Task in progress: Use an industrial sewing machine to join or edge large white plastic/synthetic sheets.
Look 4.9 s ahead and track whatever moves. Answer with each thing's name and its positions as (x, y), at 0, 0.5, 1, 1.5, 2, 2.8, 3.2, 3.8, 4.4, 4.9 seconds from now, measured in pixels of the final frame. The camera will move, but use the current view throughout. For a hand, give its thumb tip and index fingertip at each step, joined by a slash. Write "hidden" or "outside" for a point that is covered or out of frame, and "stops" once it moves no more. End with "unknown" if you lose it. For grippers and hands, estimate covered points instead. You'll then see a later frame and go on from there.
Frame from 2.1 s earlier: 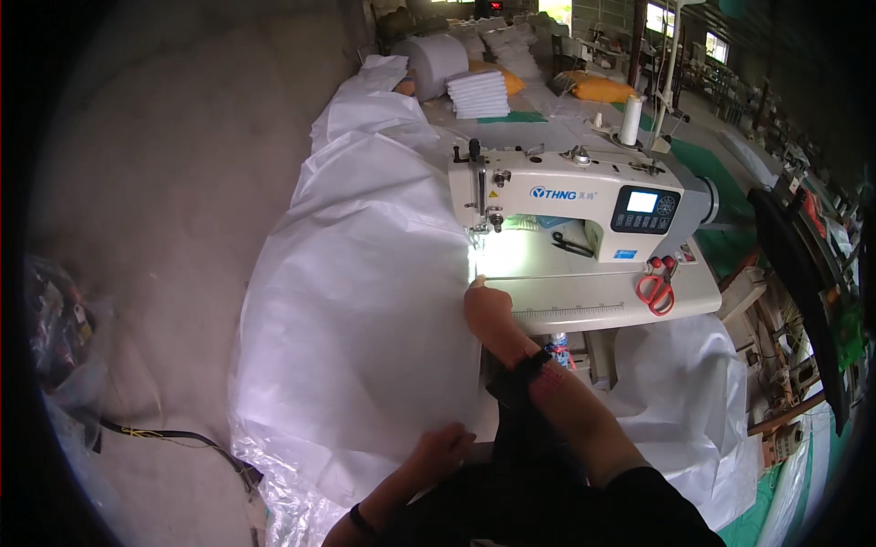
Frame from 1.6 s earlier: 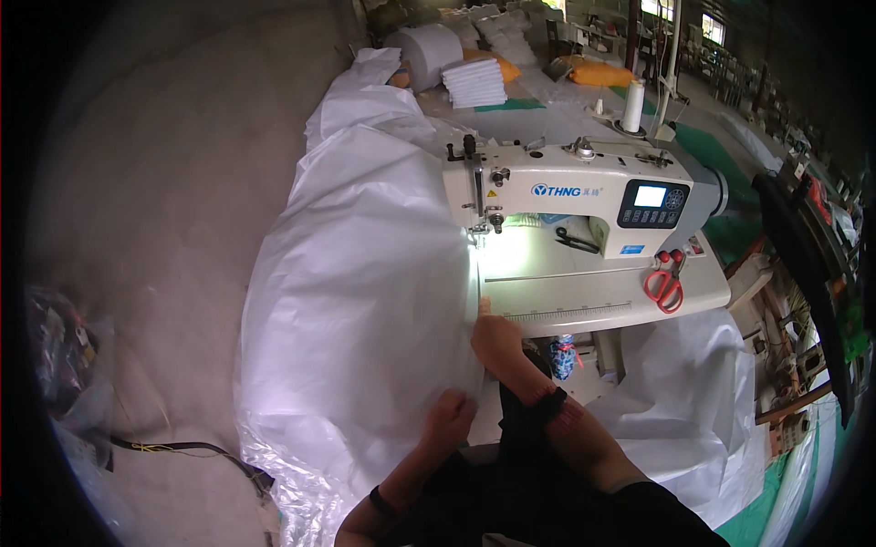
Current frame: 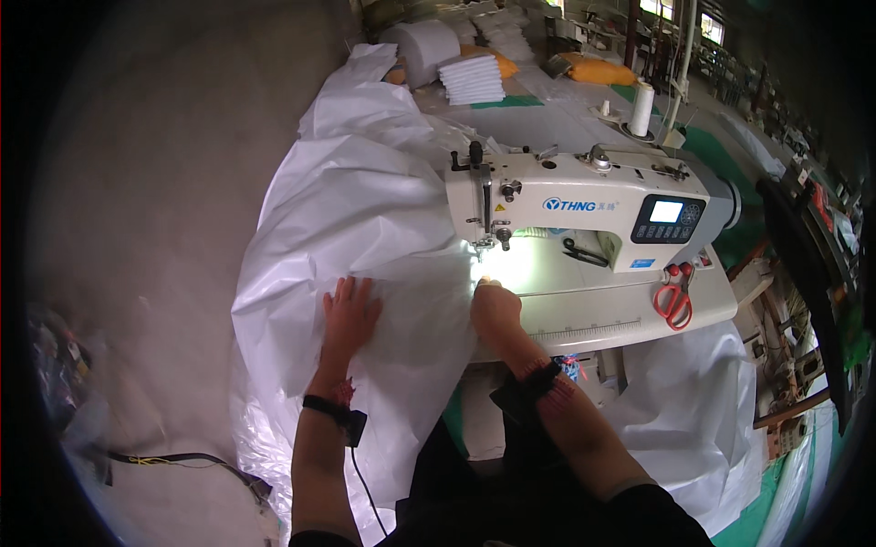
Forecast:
large white plastic sheet: (359, 267) (359, 264) (342, 296) (320, 326) (327, 331) (327, 281) (322, 258) (327, 313) (333, 311) (333, 331)
left hand: (377, 305)/(364, 281) (364, 293)/(353, 267) (271, 314)/(267, 284) (185, 424)/(187, 399) (503, 456)/(504, 439) (373, 330)/(377, 316) (318, 310)/(310, 294) (280, 350)/(274, 335) (371, 354)/(346, 362) (367, 424)/(364, 423)
right hand: (484, 289)/(487, 289) (483, 282)/(486, 285) (487, 281)/(487, 274) (473, 287)/(478, 281) (492, 381)/(490, 388) (375, 378)/(371, 357) (359, 316)/(360, 291) (406, 467)/(390, 452) (430, 472)/(429, 477) (377, 362)/(361, 359)

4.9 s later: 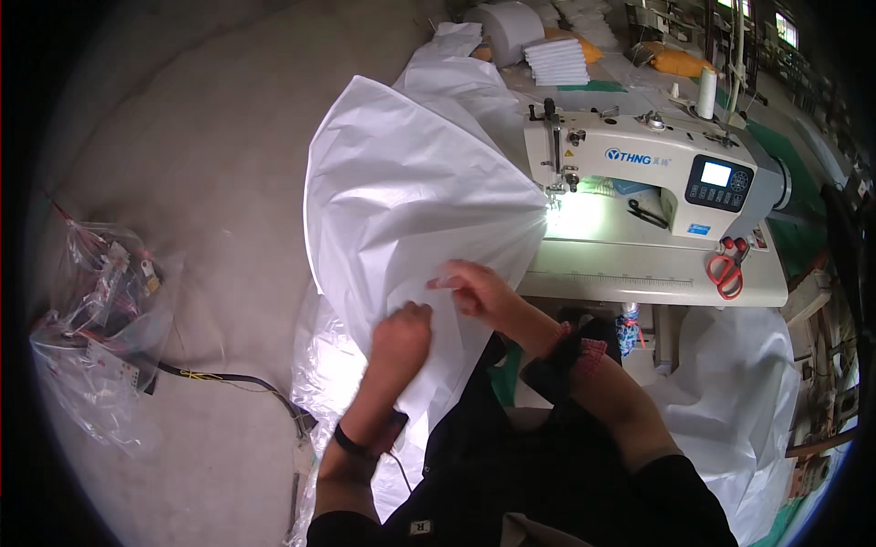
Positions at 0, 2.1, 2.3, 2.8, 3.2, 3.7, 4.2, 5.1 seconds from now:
large white plastic sheet: (418, 239) (430, 243) (429, 252) (435, 251) stops
left hand: (431, 329)/(428, 328) (403, 369)/(399, 350) (461, 357)/(448, 328) (420, 310)/(408, 314) (492, 402)/(481, 395) (396, 331)/(414, 311) (497, 390)/(496, 386) (513, 356)/(501, 341)
right hand: (452, 268)/(438, 268) (492, 393)/(486, 393) (494, 376)/(487, 377) (519, 352)/(507, 359) (477, 368)/(468, 371) (525, 363)/(540, 353) (530, 349)/(526, 349) (490, 390)/(486, 385)

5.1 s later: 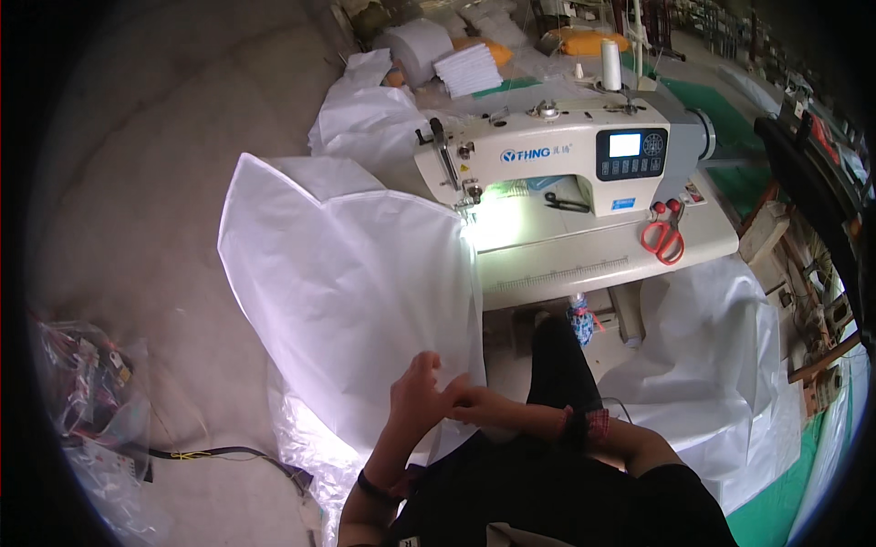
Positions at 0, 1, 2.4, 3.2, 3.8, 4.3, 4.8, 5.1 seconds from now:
large white plastic sheet: (363, 294) (363, 297) (360, 292) (361, 283) (356, 284) (352, 285) (357, 291) (343, 285)
left hand: (456, 378)/(443, 365) (438, 355)/(433, 353) (470, 367)/(466, 359) (495, 363)/(487, 359) (494, 368)/(485, 365) (498, 367)/(492, 366) (487, 352)/(482, 353) (475, 339)/(471, 340)
right hand: (447, 414)/(443, 409) (469, 370)/(464, 377) (474, 374)/(471, 373) (475, 240)/(483, 233) (480, 241)/(486, 233) (481, 248)/(483, 236) (484, 248)/(486, 238) (457, 355)/(458, 350)

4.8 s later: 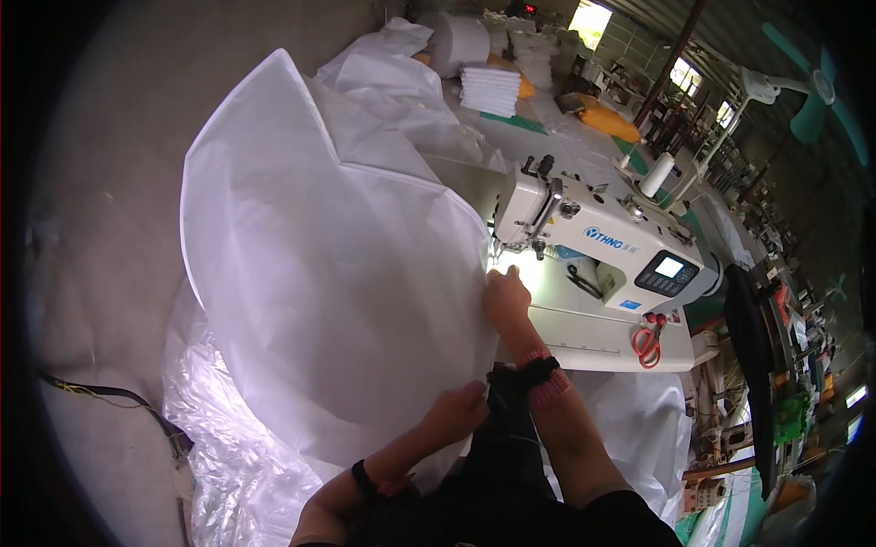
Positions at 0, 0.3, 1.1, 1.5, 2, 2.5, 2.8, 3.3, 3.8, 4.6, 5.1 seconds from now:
large white plastic sheet: (342, 280) (349, 277) (350, 284) (346, 275) (350, 259) (352, 248) (345, 241) (341, 192) (339, 217) (341, 269) (341, 263)
left hand: (486, 404)/(477, 402) (492, 393)/(484, 392) (482, 396)/(470, 394) (443, 383)/(441, 368) (355, 318)/(343, 290) (371, 279)/(359, 252) (353, 315)/(339, 287) (306, 269)/(301, 248) (297, 272)/(298, 256) (392, 389)/(372, 363) (325, 340)/(338, 328)
right hand: (495, 291)/(497, 280) (455, 400)/(453, 393) (486, 334)/(493, 319) (490, 333)/(494, 317) (490, 294)/(490, 293) (469, 392)/(463, 399) (398, 341)/(396, 327) (325, 272)/(330, 247) (332, 368)/(331, 333) (336, 448)/(323, 428) (359, 377)/(363, 394)

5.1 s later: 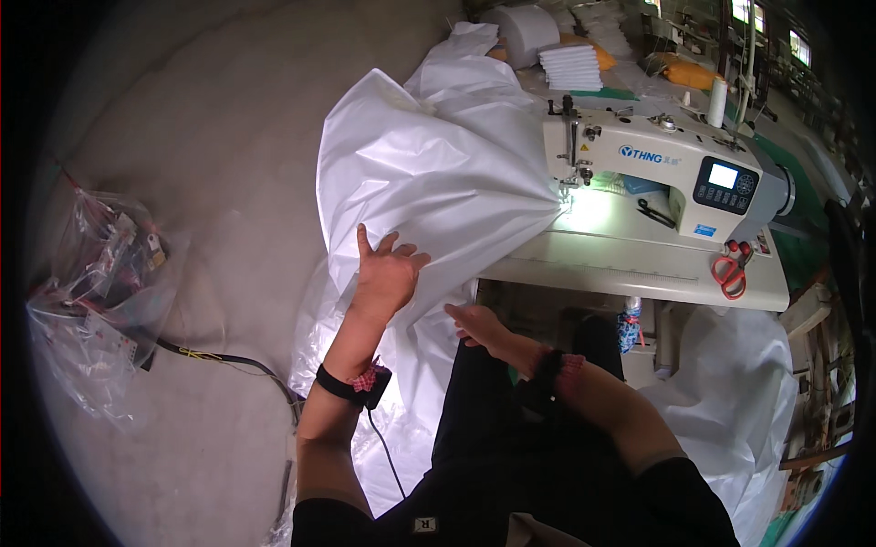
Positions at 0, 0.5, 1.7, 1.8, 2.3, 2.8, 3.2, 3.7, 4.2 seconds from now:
large white plastic sheet: (424, 212) (427, 221) (443, 239) (440, 237) (442, 236) (432, 252) (432, 268) (417, 273) (428, 270)
left hand: (411, 265)/(422, 257) (414, 262)/(419, 254) (516, 375)/(486, 361) (502, 378)/(481, 370) (469, 378)/(456, 379) (456, 376)/(444, 379) (403, 314)/(400, 324) (414, 323)/(412, 327) (437, 364)/(424, 358)
right hand: (448, 307)/(455, 327) (469, 431)/(464, 434) (475, 365)/(472, 376) (470, 403)/(476, 399) (431, 465)/(416, 456) (490, 371)/(489, 378) (495, 460)/(487, 452) (422, 397)/(408, 371) (391, 444)/(362, 412)

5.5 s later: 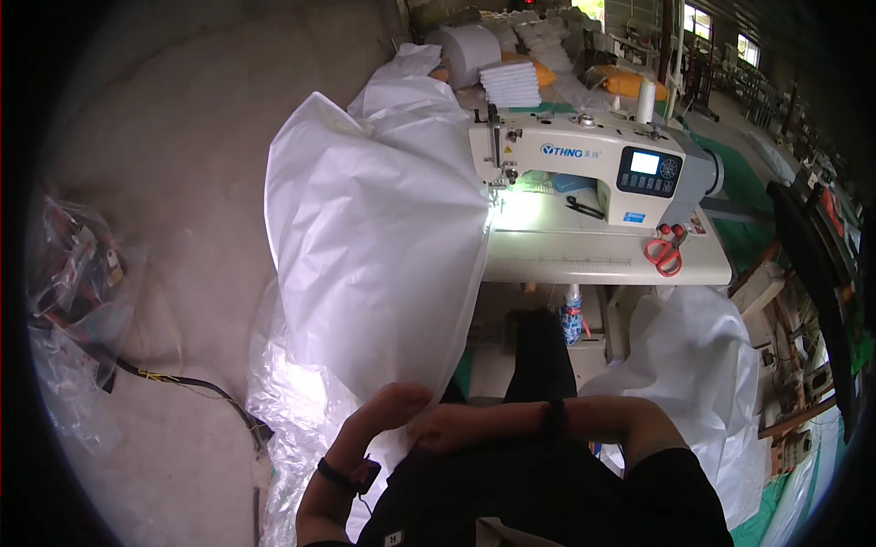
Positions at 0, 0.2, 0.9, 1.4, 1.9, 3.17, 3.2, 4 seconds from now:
large white plastic sheet: (376, 246) (378, 240) (385, 230) (386, 234) (387, 240) (390, 223) stops
left hand: (426, 401)/(429, 400) (427, 400)/(432, 397) (430, 431)/(440, 412) (460, 423)/(464, 424) (478, 430)/(479, 432) (489, 324)/(486, 326) (490, 322)/(486, 324) (392, 269)/(381, 251)
right hand: (423, 458)/(414, 457) (453, 406)/(439, 394) (437, 412)/(428, 406) (507, 224)/(514, 222) (494, 243)/(497, 239) (499, 276)/(506, 250) (499, 276)/(506, 250) (494, 260)/(498, 241)

